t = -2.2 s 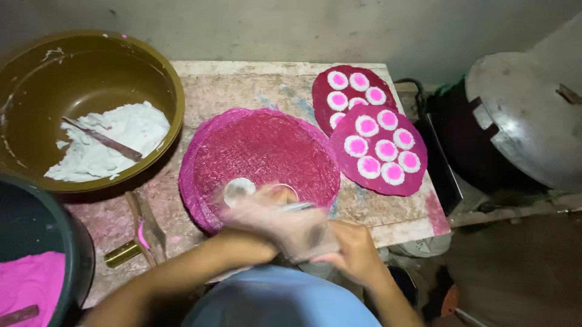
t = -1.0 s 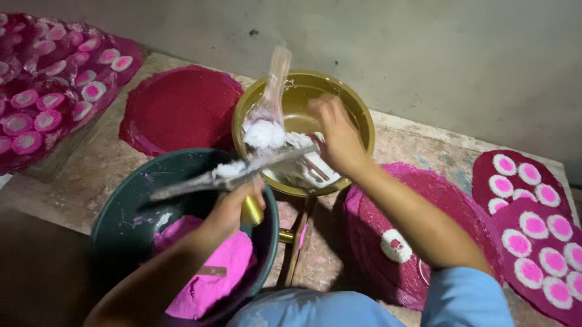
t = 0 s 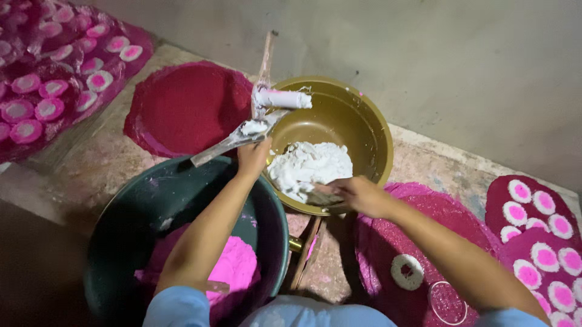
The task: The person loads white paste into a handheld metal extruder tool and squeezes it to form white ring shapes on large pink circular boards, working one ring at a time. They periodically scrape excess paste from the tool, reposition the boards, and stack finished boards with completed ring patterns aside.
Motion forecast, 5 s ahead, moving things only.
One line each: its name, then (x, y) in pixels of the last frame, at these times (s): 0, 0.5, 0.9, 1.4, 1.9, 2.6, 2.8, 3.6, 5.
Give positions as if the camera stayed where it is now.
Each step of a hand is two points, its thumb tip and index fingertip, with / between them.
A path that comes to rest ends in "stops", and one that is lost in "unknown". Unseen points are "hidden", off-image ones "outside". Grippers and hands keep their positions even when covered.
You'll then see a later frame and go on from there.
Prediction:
wooden-handled brass paste extruder: (258, 120) (306, 162) (278, 155) (289, 154) (281, 143) (295, 145) (305, 149) (299, 118) outside
wooden spatula for white paste: (323, 189) (346, 163) (336, 165) (337, 159) (343, 152) (338, 156) (337, 154) (334, 149) (300, 176)
left hand: (273, 130)/(271, 130) (310, 174)/(306, 141) (292, 168)/(295, 148) (296, 157)/(298, 126) (290, 149)/(291, 131) (305, 148)/(304, 117) (310, 153)/(310, 120) (305, 130)/(300, 101) outside/(461, 309)
right hand: (339, 193)/(326, 190) (354, 171)/(344, 165) (387, 174)/(376, 164) (381, 175)/(360, 155) (400, 163)/(387, 157) (377, 167)/(368, 157) (333, 169)/(326, 158) (336, 161)/(332, 142) outside

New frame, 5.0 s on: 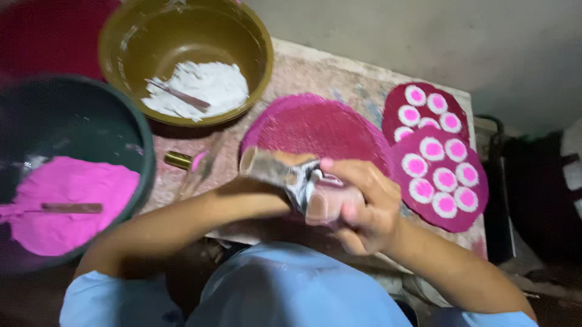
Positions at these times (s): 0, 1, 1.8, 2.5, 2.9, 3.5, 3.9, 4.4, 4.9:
wooden-handled brass paste extruder: (307, 186) (435, 200) (388, 186) (318, 162) (313, 166) (302, 164) (334, 140) (399, 164) (437, 210)
thin white guide ring: (310, 178) (310, 178) (296, 171) (293, 173) (293, 173) (293, 173) (293, 173) (298, 173) (326, 198)
left hand: (317, 204)/(319, 184) (269, 173)/(261, 146) (295, 184)/(298, 167) (259, 115)/(267, 111) (258, 121)/(269, 122) (252, 113)/(260, 117) (273, 112)/(290, 113) (309, 197)/(287, 159) (330, 225)/(321, 187)
right hand: (327, 223)/(340, 202) (414, 248)/(400, 211) (381, 232)/(369, 205) (350, 168)/(351, 206) (338, 171)/(352, 207) (324, 173)/(335, 202) (357, 163)/(357, 163) (415, 204)/(388, 178) (448, 251)/(415, 225)

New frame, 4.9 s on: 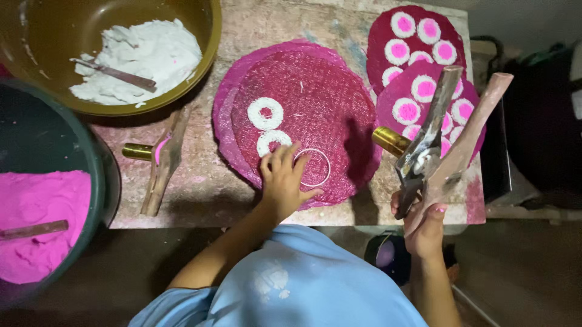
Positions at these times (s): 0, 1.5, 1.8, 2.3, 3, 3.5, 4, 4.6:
wooden-handled brass paste extruder: (432, 163) (317, 141) (314, 153) (347, 113) (438, 176) (295, 257) (87, 215) (11, 27)
thin white guide ring: (312, 167) (310, 168) (310, 168) (310, 168) (350, 143) stops
left hand: (320, 191)/(306, 154) (250, 88)/(266, 104) (249, 103)/(264, 118) (310, 145)/(296, 116) (350, 169)/(365, 106) (302, 252)/(321, 233) (63, 266)/(84, 254) (52, 54)/(55, 50)
right hand: (445, 208)/(410, 180) (339, 157)/(352, 156) (338, 161)/(352, 177) (373, 140)/(374, 146) (440, 215)/(411, 205) (359, 255)/(370, 216) (256, 234)/(277, 198) (133, 82)/(140, 58)

